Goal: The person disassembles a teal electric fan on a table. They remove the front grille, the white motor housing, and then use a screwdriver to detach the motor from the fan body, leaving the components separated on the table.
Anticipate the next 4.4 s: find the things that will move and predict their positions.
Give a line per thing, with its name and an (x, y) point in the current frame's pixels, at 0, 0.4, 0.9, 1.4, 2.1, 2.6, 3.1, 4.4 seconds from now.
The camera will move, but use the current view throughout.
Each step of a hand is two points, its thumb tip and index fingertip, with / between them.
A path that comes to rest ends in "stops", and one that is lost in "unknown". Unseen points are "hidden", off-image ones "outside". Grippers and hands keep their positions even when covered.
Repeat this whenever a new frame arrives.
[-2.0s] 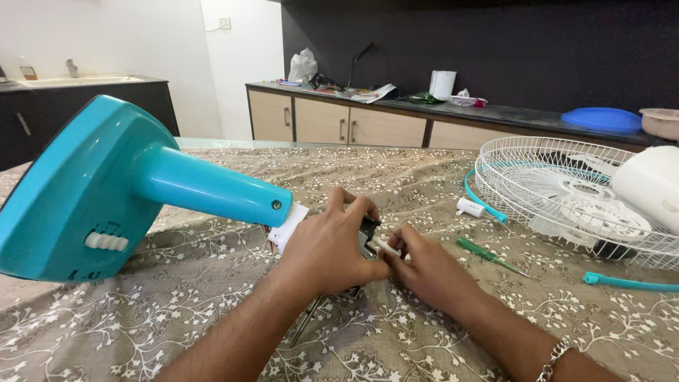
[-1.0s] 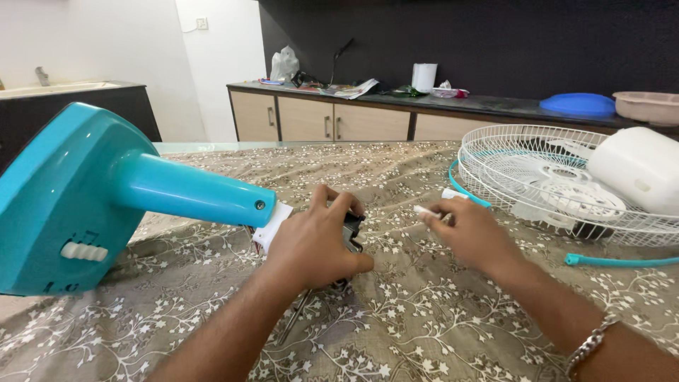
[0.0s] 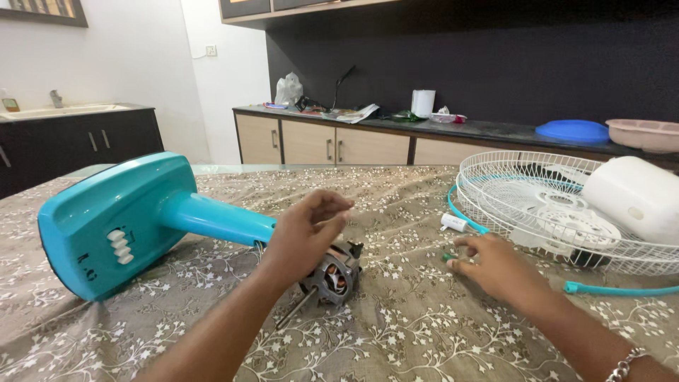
teal fan base with neck: (149, 219) (149, 219) (158, 213) (161, 196) (183, 161) (324, 132) (341, 149) (196, 191)
metal fan motor: (333, 273) (333, 273) (333, 273) (334, 277) (332, 275) (317, 271) (323, 277) (367, 222)
green screwdriver: (450, 257) (461, 223) (416, 257) (388, 249) (389, 254) (376, 274) (376, 277) (405, 228)
left hand: (348, 216)/(346, 204) (210, 216)/(212, 231) (245, 201)/(271, 214) (239, 185)/(264, 197) (249, 162)/(282, 176) (343, 144)/(347, 169) (350, 160)/(353, 185) (271, 189)/(278, 195)
right hand: (450, 263)/(458, 248) (456, 232)/(466, 234) (407, 230)/(396, 246) (371, 260)/(364, 251) (369, 269)/(367, 265) (337, 297)/(365, 232) (338, 301)/(359, 242) (383, 247)/(397, 196)

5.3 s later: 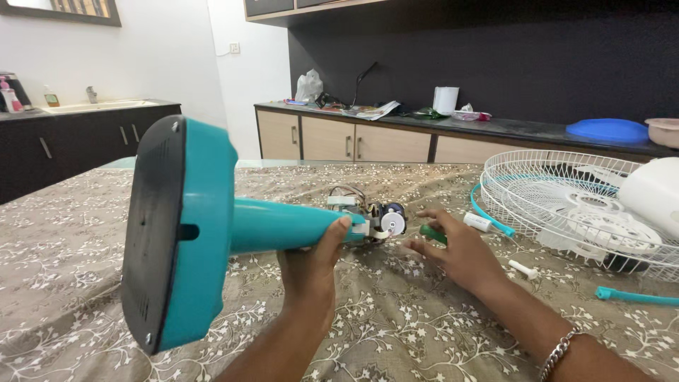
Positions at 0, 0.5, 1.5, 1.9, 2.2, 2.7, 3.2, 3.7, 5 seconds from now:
teal fan base with neck: (221, 229) (197, 284) (189, 274) stops
metal fan motor: (382, 222) (379, 222) (386, 243) (383, 240) (377, 224) (380, 221) stops
green screwdriver: (433, 233) (434, 236) (403, 280) (368, 307) (373, 277) (381, 266) (376, 285) stops
left hand: (343, 221)/(311, 212) (318, 240)/(308, 250) (378, 270)/(391, 226) (389, 267)/(392, 229) (385, 238)/(377, 209) (392, 236)/(379, 211) (398, 245)/(385, 212) stops
right hand: (408, 244)/(421, 218) (437, 212)/(430, 224) (407, 268)/(388, 277) (376, 295)/(358, 298) (381, 263)/(358, 270) (388, 251)/(370, 252) (383, 267)/(363, 269) (385, 264)/(367, 264) (381, 258)/(370, 263)

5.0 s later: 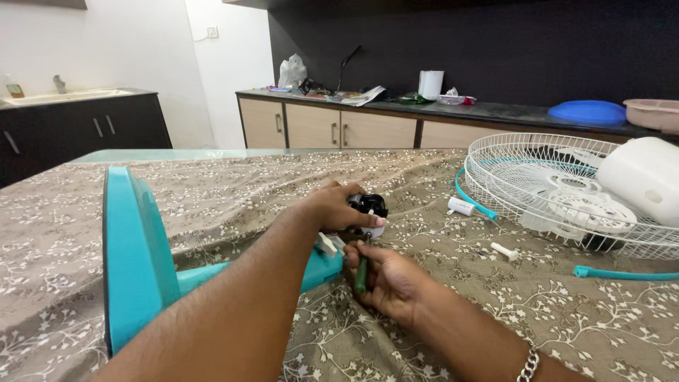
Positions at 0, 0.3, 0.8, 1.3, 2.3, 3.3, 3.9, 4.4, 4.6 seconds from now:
green screwdriver: (362, 268) (372, 273) (362, 275) (367, 274) (378, 274) (376, 277) (471, 202) (499, 238) (514, 230)
right hand: (363, 243)/(353, 248) (371, 239)/(360, 244) (362, 235)/(353, 247) (363, 237)/(353, 246) (370, 231)/(362, 232) (371, 231)/(368, 236) (437, 212)/(441, 219) (486, 253)/(486, 247) (497, 247)/(498, 241)

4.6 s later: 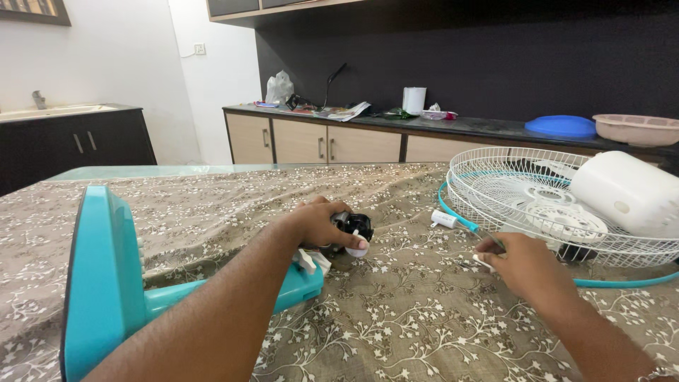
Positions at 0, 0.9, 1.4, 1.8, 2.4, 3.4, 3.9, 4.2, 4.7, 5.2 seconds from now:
teal fan base with neck: (133, 293) (133, 293) (146, 289) (158, 248) (164, 238) (143, 246) stops
metal fan motor: (350, 228) (337, 228) (344, 228) (352, 237) (363, 244) (359, 246) (343, 241) stops
green screwdriver: (495, 242) (410, 230) (398, 229) (387, 228) (423, 231) (393, 253) (364, 263) (376, 267) (374, 275) (375, 274)
left hand: (362, 251)/(349, 211) (295, 287)/(296, 298) (209, 267)/(210, 280) (197, 254)/(211, 265) (224, 249)/(209, 312) (365, 281)/(369, 229) (346, 270)/(363, 220) (349, 280)/(359, 222) (351, 283)/(361, 223) (352, 285)/(360, 223)
right hand: (480, 260)/(481, 254) (387, 244)/(394, 241) (348, 247)/(365, 219) (352, 250)/(374, 227) (398, 234)/(412, 224) (402, 238)/(380, 243) (370, 251)/(349, 263) (380, 254)/(364, 267) (379, 267)/(366, 274) (380, 266)/(364, 275)

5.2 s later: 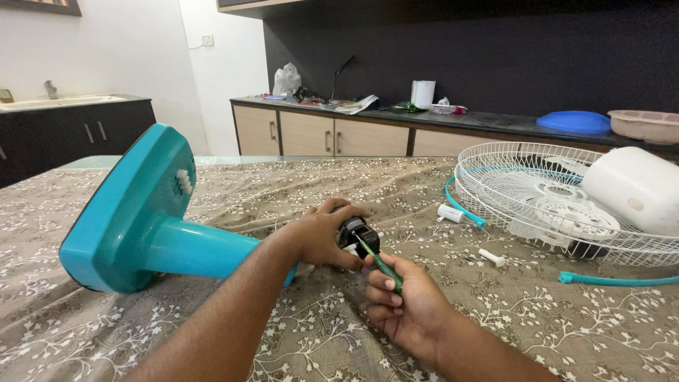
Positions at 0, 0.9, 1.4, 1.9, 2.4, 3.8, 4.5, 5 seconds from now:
green screwdriver: (382, 264) (366, 245) (368, 245) (381, 254) (375, 248) (383, 259) stops
left hand: (359, 274)/(368, 213) (360, 273)/(365, 216) (361, 269)/(364, 216) (362, 257)/(366, 236) (364, 252)/(368, 237) (365, 256)/(371, 234) (364, 257)/(367, 225) (346, 240)/(356, 229)
right hand: (387, 256)/(371, 265) (377, 247)/(364, 266) (378, 248)/(372, 267) (372, 254)/(386, 248) (381, 237)/(377, 246) (388, 251)/(381, 273) (380, 259)/(387, 264) (375, 263)/(381, 263)

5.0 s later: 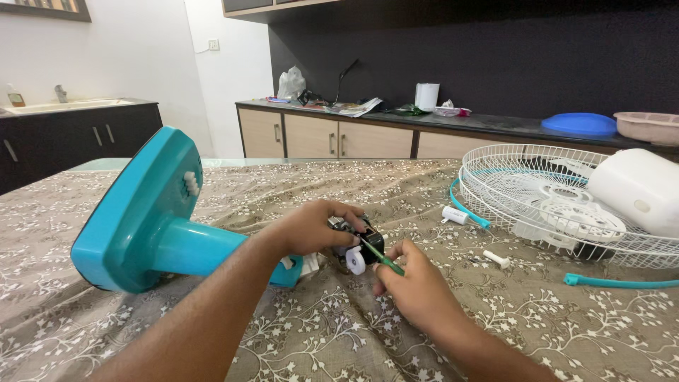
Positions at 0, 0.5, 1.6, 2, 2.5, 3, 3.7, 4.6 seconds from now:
left hand: (350, 243)/(359, 232) (346, 246)/(362, 228) (356, 254)/(366, 231) (371, 264)/(385, 250) (367, 258)/(375, 244) (370, 260)/(374, 251) (366, 269)/(374, 251) (343, 241)/(355, 206)
right hand: (378, 266)/(385, 266) (379, 263)/(377, 262) (376, 264)/(385, 256) (372, 256)/(392, 255) (385, 263)/(397, 274) (385, 260)/(382, 283) (378, 270)/(394, 272) (380, 266)/(387, 279)

